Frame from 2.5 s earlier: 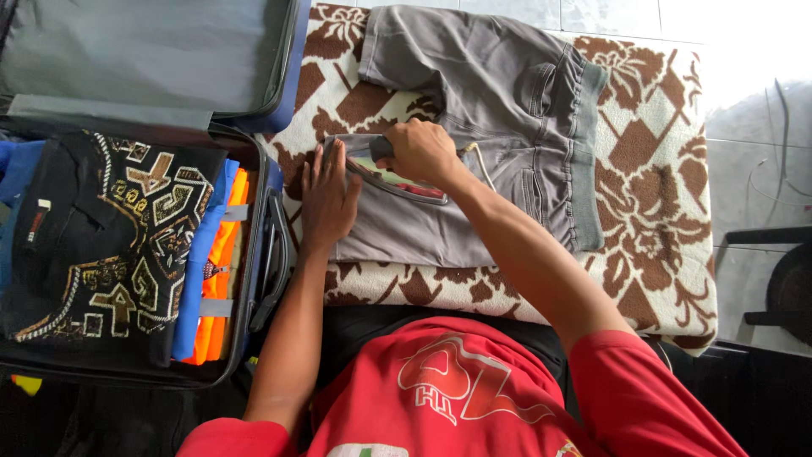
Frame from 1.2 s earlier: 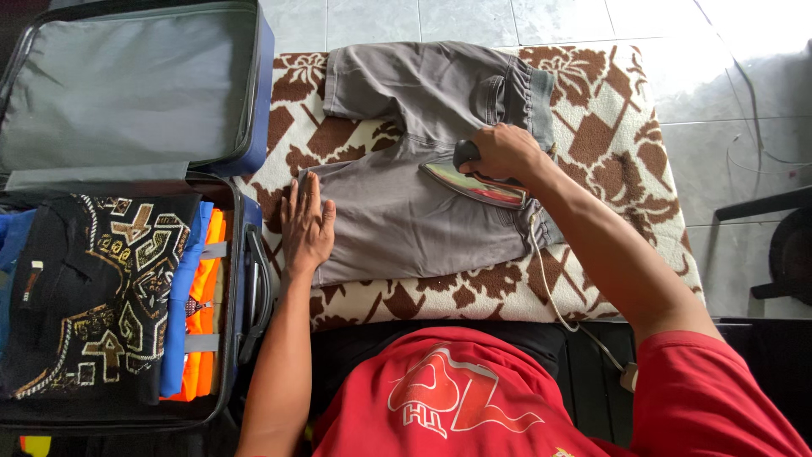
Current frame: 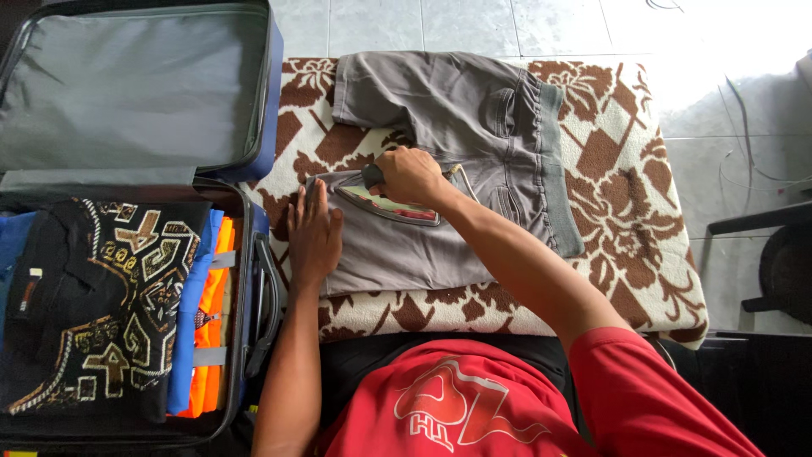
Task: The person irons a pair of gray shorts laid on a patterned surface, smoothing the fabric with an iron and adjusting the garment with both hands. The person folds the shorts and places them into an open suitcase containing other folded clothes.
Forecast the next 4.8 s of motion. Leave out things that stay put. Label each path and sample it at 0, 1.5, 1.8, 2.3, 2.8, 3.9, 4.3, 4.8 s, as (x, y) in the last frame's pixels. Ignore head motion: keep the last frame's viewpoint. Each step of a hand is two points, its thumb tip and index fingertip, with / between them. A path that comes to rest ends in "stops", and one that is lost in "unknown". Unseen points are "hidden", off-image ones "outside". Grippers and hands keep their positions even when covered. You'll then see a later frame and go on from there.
electric clothes iron: (396, 198) (492, 191) (463, 191) (403, 195) (425, 192) (516, 186) (422, 204) (370, 198)
left hand: (337, 212)/(317, 183) (341, 212)/(321, 181) (342, 212)/(321, 181) (337, 210)/(318, 183) (338, 210)/(317, 180) (352, 214)/(313, 174) (322, 208)/(300, 174) (322, 209)/(302, 173)
right hand: (373, 194)/(383, 177) (474, 184)/(489, 167) (441, 185)/(449, 170) (377, 188)/(394, 173) (402, 186)/(419, 165) (497, 179)/(516, 162) (403, 201)/(416, 183) (349, 190)/(357, 170)

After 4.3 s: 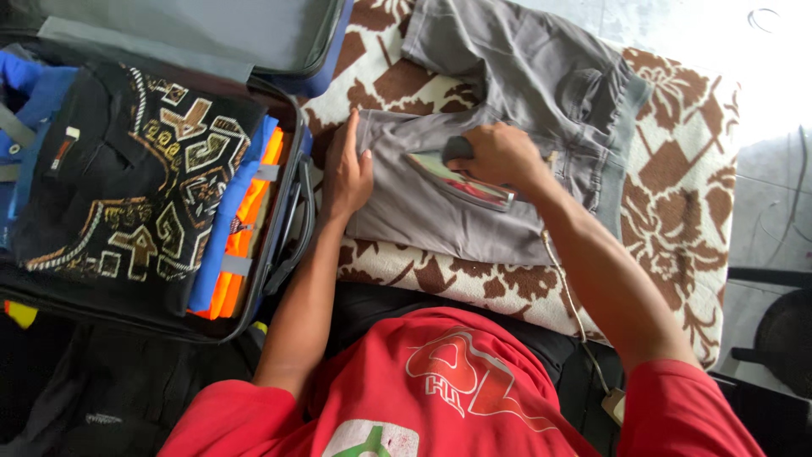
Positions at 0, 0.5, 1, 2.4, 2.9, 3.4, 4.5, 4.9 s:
electric clothes iron: (467, 175) (415, 155) (477, 161) (486, 168) (422, 160) (469, 163) (650, 223) (721, 196)
gray shorts: (497, 132) (502, 136) (501, 131) (497, 133) (504, 138) (503, 134) (507, 140) (520, 148)
left hand: (364, 151)/(351, 110) (364, 153)/(355, 109) (366, 155)/(356, 117) (371, 155)/(359, 117) (369, 148)/(356, 119) (372, 152)/(357, 118) (403, 187)/(387, 142) (415, 197)/(403, 161)
right hand: (449, 167)/(466, 152) (397, 140)/(410, 121) (464, 147)/(487, 135) (471, 156)/(492, 145) (406, 144)/(424, 133) (454, 149)/(475, 138) (654, 198)/(665, 201) (781, 173)/(751, 205)

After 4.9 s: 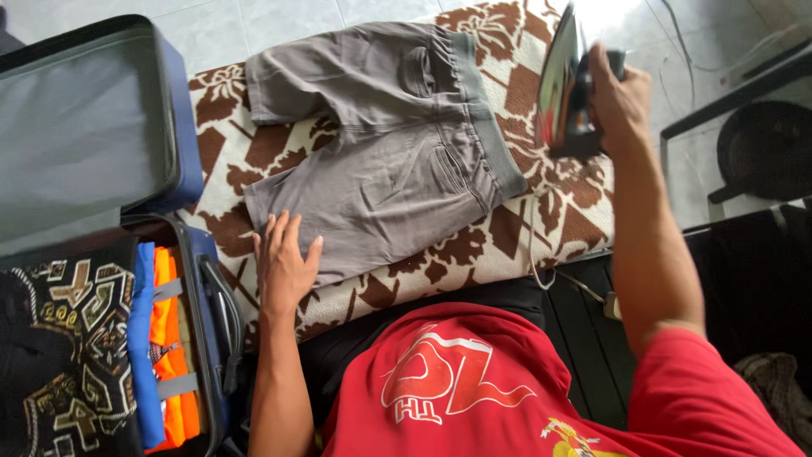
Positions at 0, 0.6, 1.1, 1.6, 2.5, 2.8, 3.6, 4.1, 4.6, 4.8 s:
electric clothes iron: (574, 91) (561, 103) stops
gray shorts: (387, 146) (384, 148) (387, 165) (383, 166) (378, 160) (396, 202) (373, 196) (385, 185) (382, 190) (381, 191)
left hand: (320, 238)/(295, 213) (300, 202)/(286, 188) (270, 115)/(248, 103) (259, 108)/(245, 91) (271, 134)/(250, 123) (267, 217)/(265, 209) (261, 191)/(216, 172) (281, 219)/(267, 196) (288, 213)/(278, 244) (286, 233)/(279, 240)
right hand: (596, 48)/(596, 87) (595, 115)/(594, 104) (616, 106)/(642, 103) (448, 61)/(442, 11) (473, 110)/(465, 78) (508, 180)/(486, 164) (336, 162)/(324, 133) (301, 164)/(299, 149) (328, 224)/(327, 203) (355, 258)/(348, 233)

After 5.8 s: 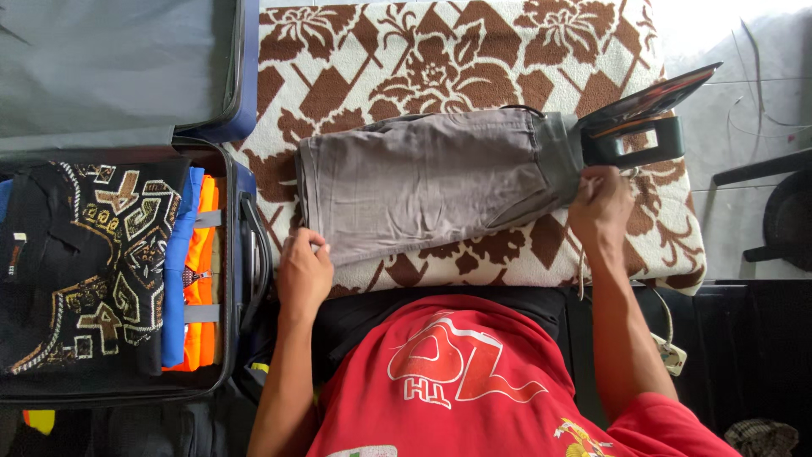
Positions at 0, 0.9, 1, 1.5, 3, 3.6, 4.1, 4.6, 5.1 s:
gray shorts: (434, 182) (433, 192) (434, 194) (432, 200) (437, 191) (435, 195) (438, 188) stops
left hand: (325, 244)/(316, 240) (341, 168)/(338, 150) (335, 162)/(336, 150) (329, 199)/(333, 200) (377, 147)/(363, 163) (336, 131)/(327, 159) (316, 157)/(305, 146) (306, 148)/(304, 150) (396, 174)/(385, 142)
right hand: (591, 177)/(588, 173) (490, 152)/(484, 128) (490, 147)/(485, 132) (490, 176)/(494, 152) (467, 123)/(491, 129) (466, 133)/(487, 131) (391, 135)/(400, 137) (389, 142)/(409, 146) (405, 140)/(407, 120)

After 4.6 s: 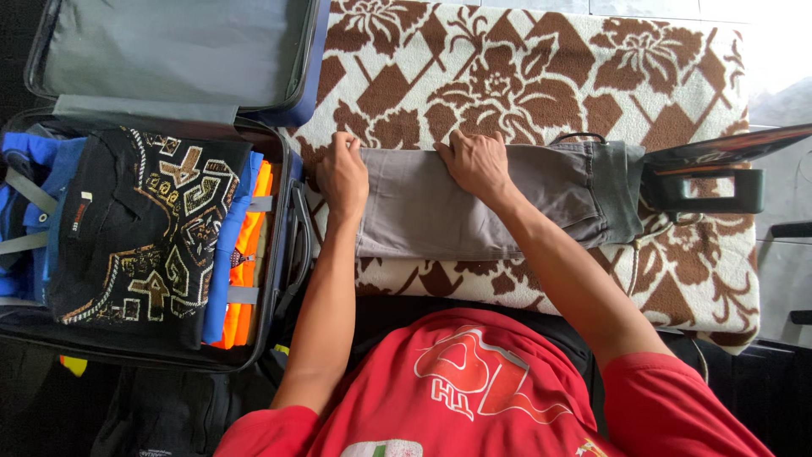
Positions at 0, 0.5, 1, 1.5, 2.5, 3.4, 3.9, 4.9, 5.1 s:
electric clothes iron: (710, 170) (710, 170) (710, 170) (710, 170) (710, 170) (715, 156) (588, 156) (433, 166) (465, 172)
left hand: (355, 139)/(352, 141) (442, 177)/(435, 143) (425, 174)/(393, 134) (460, 170)/(455, 142) (411, 164)/(384, 127) (416, 222)/(380, 180) (398, 212)/(367, 172) (381, 197)/(352, 160) (384, 196)/(350, 161)
right hand: (439, 144)/(458, 150) (458, 145)/(463, 124) (511, 144)/(528, 113) (458, 180)/(464, 142) (551, 158)/(579, 121) (727, 176)/(742, 174) (592, 151)/(604, 138) (402, 158)/(415, 135) (444, 160)/(457, 143)

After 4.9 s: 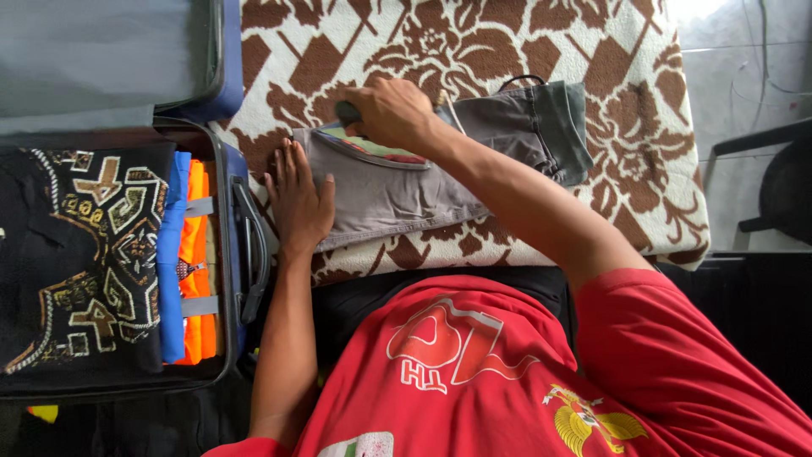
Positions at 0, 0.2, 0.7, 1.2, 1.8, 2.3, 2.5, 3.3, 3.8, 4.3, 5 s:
electric clothes iron: (378, 137) (411, 138) (507, 139) (501, 145) (390, 153) (373, 152) (410, 149) (509, 149) (433, 185) (366, 206) (480, 194)
left hand: (329, 178)/(292, 144) (332, 176)/(291, 145) (336, 180)/(292, 146) (335, 179)/(293, 146) (329, 178)/(297, 147) (328, 181)/(296, 152) (329, 180)/(293, 152) (329, 177)/(293, 148) (311, 174)/(291, 148) (308, 170)/(286, 153) (324, 179)/(287, 150)
right hand: (342, 132)/(352, 107) (387, 128)/(398, 108) (484, 120)/(500, 105) (484, 132)/(505, 113) (362, 133)/(379, 118) (344, 133)/(358, 117) (388, 127)/(402, 113) (494, 137)/(510, 121) (416, 185)/(423, 166) (339, 210)/(347, 185) (453, 196)/(459, 175)

